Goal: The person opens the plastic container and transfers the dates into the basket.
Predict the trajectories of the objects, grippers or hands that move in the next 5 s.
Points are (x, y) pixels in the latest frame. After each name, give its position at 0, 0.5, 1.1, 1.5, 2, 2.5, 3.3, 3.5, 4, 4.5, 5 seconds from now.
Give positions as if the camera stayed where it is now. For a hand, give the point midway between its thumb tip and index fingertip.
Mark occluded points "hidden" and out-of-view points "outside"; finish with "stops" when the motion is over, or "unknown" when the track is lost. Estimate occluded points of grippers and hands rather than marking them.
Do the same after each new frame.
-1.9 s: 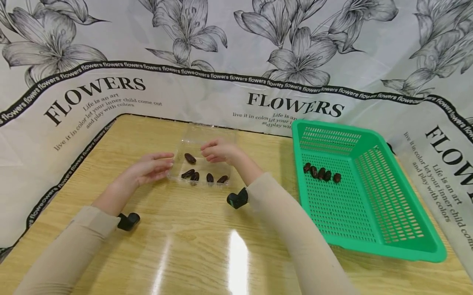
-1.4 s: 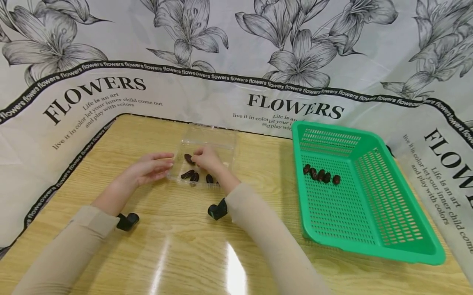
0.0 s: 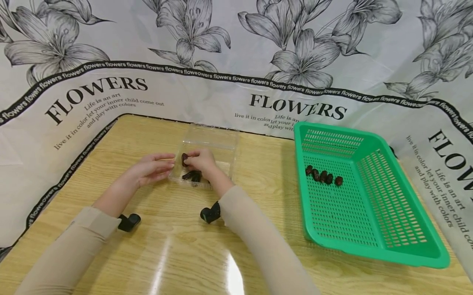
dark brown date: (185, 160) (186, 158) (184, 149) (186, 139) (195, 125) (224, 126) (286, 136) (299, 140) (315, 151) (316, 163) (315, 175)
right hand: (193, 158) (194, 156) (193, 147) (196, 138) (204, 125) (235, 125) (294, 135) (308, 139) (324, 151) (324, 162) (322, 174)

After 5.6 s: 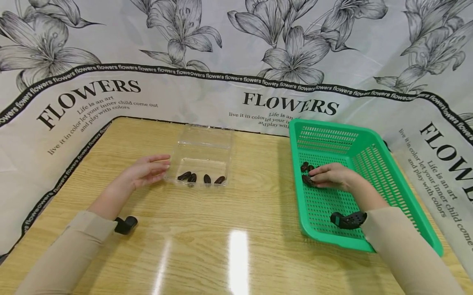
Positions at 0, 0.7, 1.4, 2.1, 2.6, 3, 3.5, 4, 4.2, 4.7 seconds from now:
dark brown date: (307, 180) (304, 191) stops
right hand: (316, 176) (315, 172) (298, 142) (262, 138) (241, 144) (228, 153) (217, 163) (211, 168) (210, 172) (209, 179)

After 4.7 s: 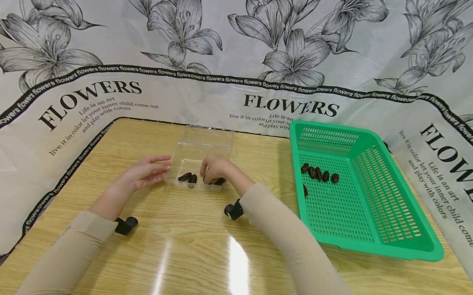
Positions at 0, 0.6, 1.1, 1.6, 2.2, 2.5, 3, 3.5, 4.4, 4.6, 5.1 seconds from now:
dark brown date: (205, 179) (198, 176) (196, 168) (202, 152) (213, 143) (222, 142) (242, 137) (268, 139) (301, 150) (305, 154) (311, 164)
right hand: (210, 179) (204, 175) (203, 166) (208, 150) (220, 138) (230, 137) (249, 131) (276, 133) (309, 145) (312, 150) (318, 159)

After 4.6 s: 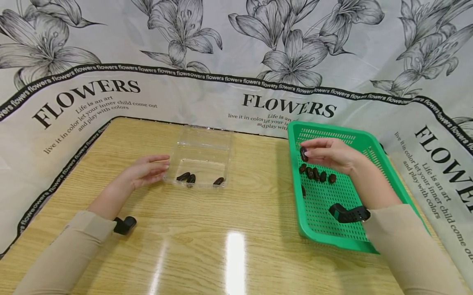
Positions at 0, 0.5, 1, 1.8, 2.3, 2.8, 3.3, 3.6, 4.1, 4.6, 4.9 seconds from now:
dark brown date: (304, 154) (309, 164) (312, 182) (309, 190) stops
right hand: (310, 149) (316, 159) (316, 179) (313, 187) (312, 185) (313, 175) (310, 158) (301, 150) (268, 150) (236, 161) (223, 167)

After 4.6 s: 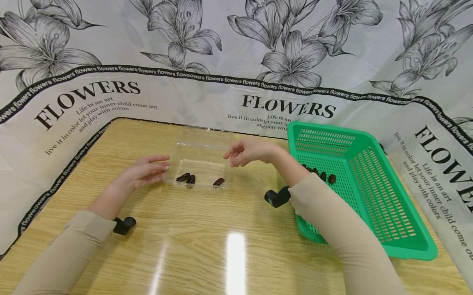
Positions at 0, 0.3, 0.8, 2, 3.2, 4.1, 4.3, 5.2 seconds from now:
dark brown date: (219, 182) (219, 182) (216, 183) (203, 177) (212, 155) (256, 140) (266, 141) (290, 155)
right hand: (236, 161) (223, 168) (220, 180) (212, 177) (218, 153) (262, 137) (272, 138) (296, 152)

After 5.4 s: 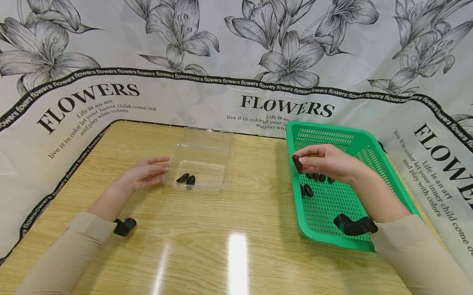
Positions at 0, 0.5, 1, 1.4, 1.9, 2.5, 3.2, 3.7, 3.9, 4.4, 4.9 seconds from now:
dark brown date: (297, 163) (311, 170) (311, 177) (315, 186) (316, 190) stops
right hand: (303, 159) (318, 166) (317, 173) (320, 182) (320, 186) (322, 189) (317, 171) (294, 148) (277, 143) (237, 153) (210, 166)

